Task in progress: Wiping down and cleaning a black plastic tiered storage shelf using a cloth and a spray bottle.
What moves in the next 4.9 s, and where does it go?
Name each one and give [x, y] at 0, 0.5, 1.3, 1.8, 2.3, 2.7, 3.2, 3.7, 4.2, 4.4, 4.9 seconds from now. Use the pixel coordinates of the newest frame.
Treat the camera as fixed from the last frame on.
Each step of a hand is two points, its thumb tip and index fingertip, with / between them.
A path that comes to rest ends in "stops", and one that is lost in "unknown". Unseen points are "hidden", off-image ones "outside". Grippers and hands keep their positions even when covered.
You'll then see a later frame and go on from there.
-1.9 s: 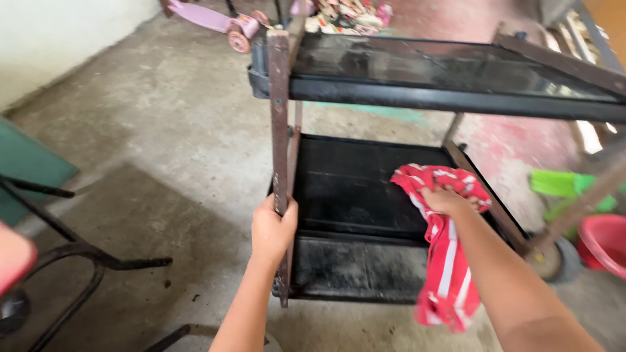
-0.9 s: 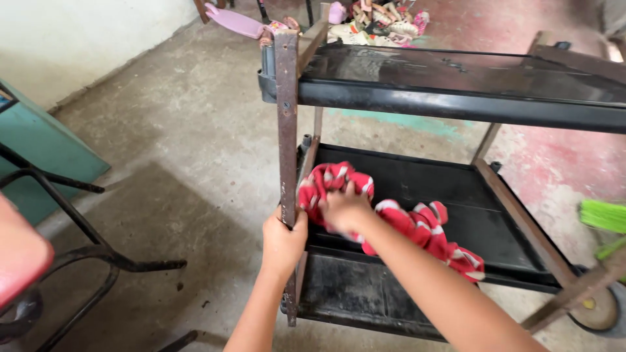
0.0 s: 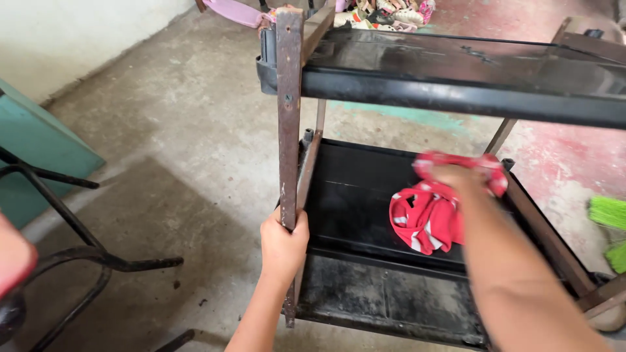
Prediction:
red and white striped cloth: [438, 200] [389, 190] [422, 184] [411, 182] [402, 188] [412, 182] [390, 211] [416, 163] [533, 218] [527, 214] [484, 161]
black tiered shelf with wooden frame: [416, 186] [423, 190] [419, 200] [419, 192] [414, 195] [399, 187] [424, 194] [419, 188] [435, 195] [437, 188] [426, 178]
left hand: [300, 211]/[298, 224] [310, 210]/[305, 220] [309, 213]/[303, 223] [313, 213]/[308, 223] [310, 218]/[308, 220] [308, 207]/[306, 214] [315, 208]/[312, 215] [305, 200]/[303, 214] [316, 207]/[311, 221] [316, 211]/[311, 225] [309, 208]/[306, 214]
right hand: [427, 168]/[442, 169] [354, 220]/[351, 212] [372, 196]/[372, 186] [359, 194]/[360, 187] [335, 200]/[339, 198] [337, 151]/[346, 144] [343, 257]/[336, 224] [360, 147]/[368, 145] [500, 238]/[499, 226] [504, 228]/[504, 221] [462, 164]/[472, 170]

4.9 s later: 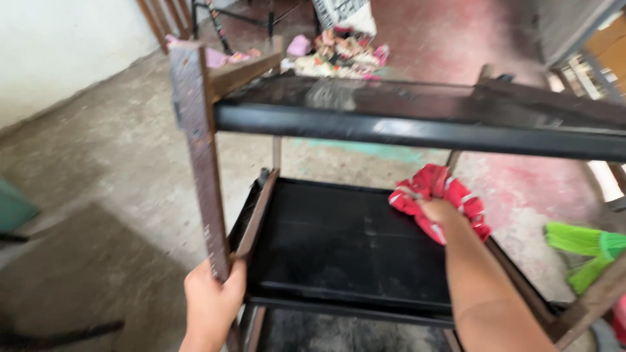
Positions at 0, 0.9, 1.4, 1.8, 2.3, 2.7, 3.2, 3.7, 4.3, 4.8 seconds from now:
red and white striped cloth: [437, 193] [491, 247] [453, 207] [505, 291] [533, 349] [321, 260] [446, 349] [391, 273] [459, 267] [470, 274]
black tiered shelf with wooden frame: [367, 220] [331, 251] [349, 244] [364, 278] [384, 305] [416, 323] [411, 303] [367, 243] [345, 252] [348, 246]
left hand: [237, 259]/[235, 265] [226, 261]/[223, 270] [233, 258]/[230, 266] [235, 267]/[232, 273] [265, 258]/[266, 258] [243, 248]/[240, 256] [253, 244]/[247, 253] [206, 266]/[204, 275] [213, 271]/[210, 282] [212, 280]/[212, 284]
right hand: [417, 196]/[427, 202] [439, 248]/[449, 240] [427, 197]/[443, 197] [478, 262]/[497, 264] [477, 288]/[488, 290] [264, 289]/[277, 266] outside [315, 331]/[334, 297] [477, 303]/[480, 294] [473, 329]/[489, 333]

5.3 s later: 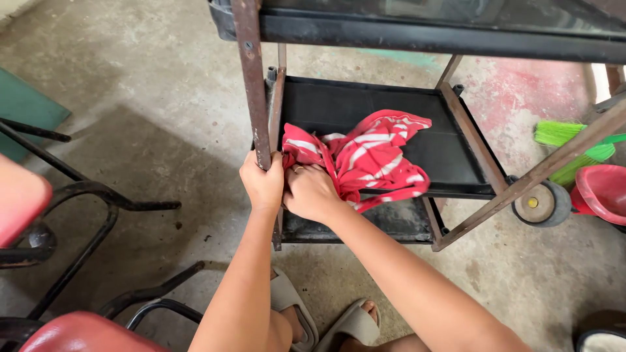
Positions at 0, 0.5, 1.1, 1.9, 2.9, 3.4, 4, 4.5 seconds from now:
red and white striped cloth: [360, 156] [371, 162] [458, 194] [407, 180] [414, 178] [443, 185] [370, 173] [383, 176]
black tiered shelf with wooden frame: [377, 122] [384, 117] [423, 115] [427, 119] [419, 126] stops
left hand: [276, 153]/[272, 156] [273, 156]/[271, 165] [295, 171]/[290, 172] [305, 175]/[297, 158] [302, 157]/[298, 160] [304, 158]/[298, 160] [315, 171]/[275, 140] [281, 196]/[273, 155]
right hand: [286, 195]/[292, 183] [343, 205]/[352, 194] [437, 218]/[449, 201] [365, 189]/[367, 188] [352, 199]/[342, 185] [414, 194]/[414, 186] [324, 192]/[315, 175] [327, 175]/[336, 156]

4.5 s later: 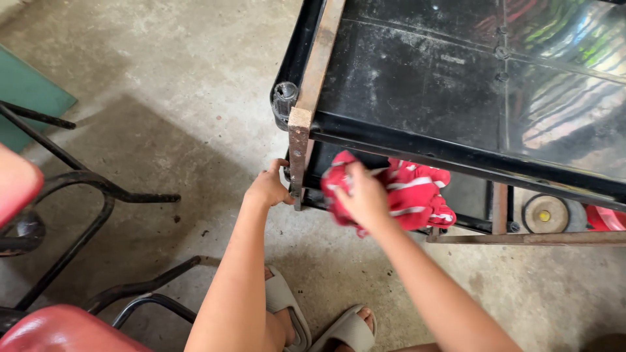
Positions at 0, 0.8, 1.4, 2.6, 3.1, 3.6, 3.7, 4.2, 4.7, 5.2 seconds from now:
red and white striped cloth: [396, 193] [401, 200] [398, 195] [355, 219] [436, 248] [339, 201] [351, 204] [475, 239] [445, 242] [423, 234]
left hand: [291, 204]/[284, 162] [304, 200]/[283, 169] [314, 195]/[294, 159] [307, 188]/[295, 161] [306, 185]/[295, 157] [311, 185]/[300, 164] [311, 184]/[302, 164] [309, 187]/[305, 168] stops
right hand: [338, 187]/[348, 169] [360, 190]/[363, 190] [327, 209]/[316, 182] [356, 209]/[354, 189] [404, 212]/[407, 197] [341, 214]/[340, 188] [362, 216]/[365, 191] [494, 214]/[504, 200] [450, 225]/[464, 214] [490, 220]/[492, 217]

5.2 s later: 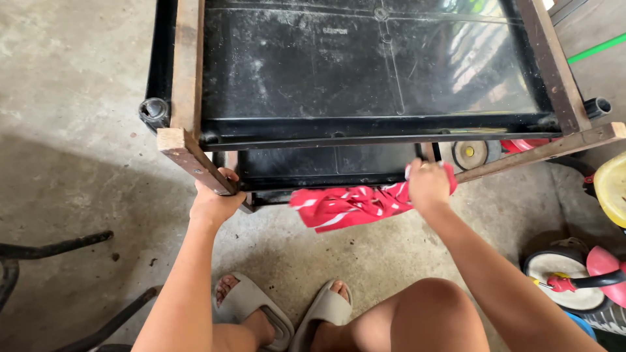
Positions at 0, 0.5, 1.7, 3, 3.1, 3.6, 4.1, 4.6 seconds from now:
red and white striped cloth: [367, 202] [384, 200] [385, 201] [384, 198] [387, 196] [380, 197] [373, 196] [362, 204]
left hand: [244, 197]/[234, 178] [247, 197]/[237, 179] [250, 196]/[242, 182] [247, 196]/[239, 182] [247, 195]/[239, 181] [246, 195]/[238, 181] [241, 191]/[233, 180] [231, 179]/[222, 173]
right hand: [418, 173]/[420, 168] [386, 183]/[391, 173] [409, 192]/[412, 167] [429, 162]/[434, 146] [428, 166]/[436, 154] [414, 187]/[420, 166] [411, 198]/[406, 171] [376, 195]/[392, 169]

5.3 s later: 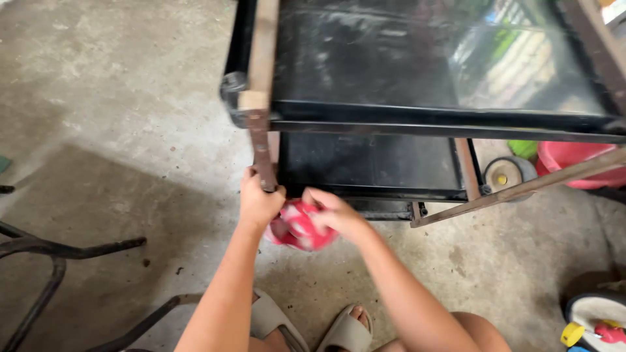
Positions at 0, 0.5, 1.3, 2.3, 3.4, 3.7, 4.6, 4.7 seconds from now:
red and white striped cloth: [301, 225] [350, 221] [306, 232] [347, 198] [323, 203] [428, 224] [399, 223] [395, 224]
black tiered shelf with wooden frame: [391, 122] [392, 125] [398, 130] [393, 128] [397, 130] stops
left hand: [275, 185]/[275, 173] [279, 187]/[277, 185] [286, 195]/[273, 166] [285, 194]/[276, 176] stops
right hand: [318, 225]/[312, 211] [350, 208]/[369, 194] [327, 227]/[316, 222] [374, 195]/[362, 178] [344, 205]/[339, 191] [451, 209]/[447, 197] [448, 203]/[450, 194] [447, 203]/[454, 197]

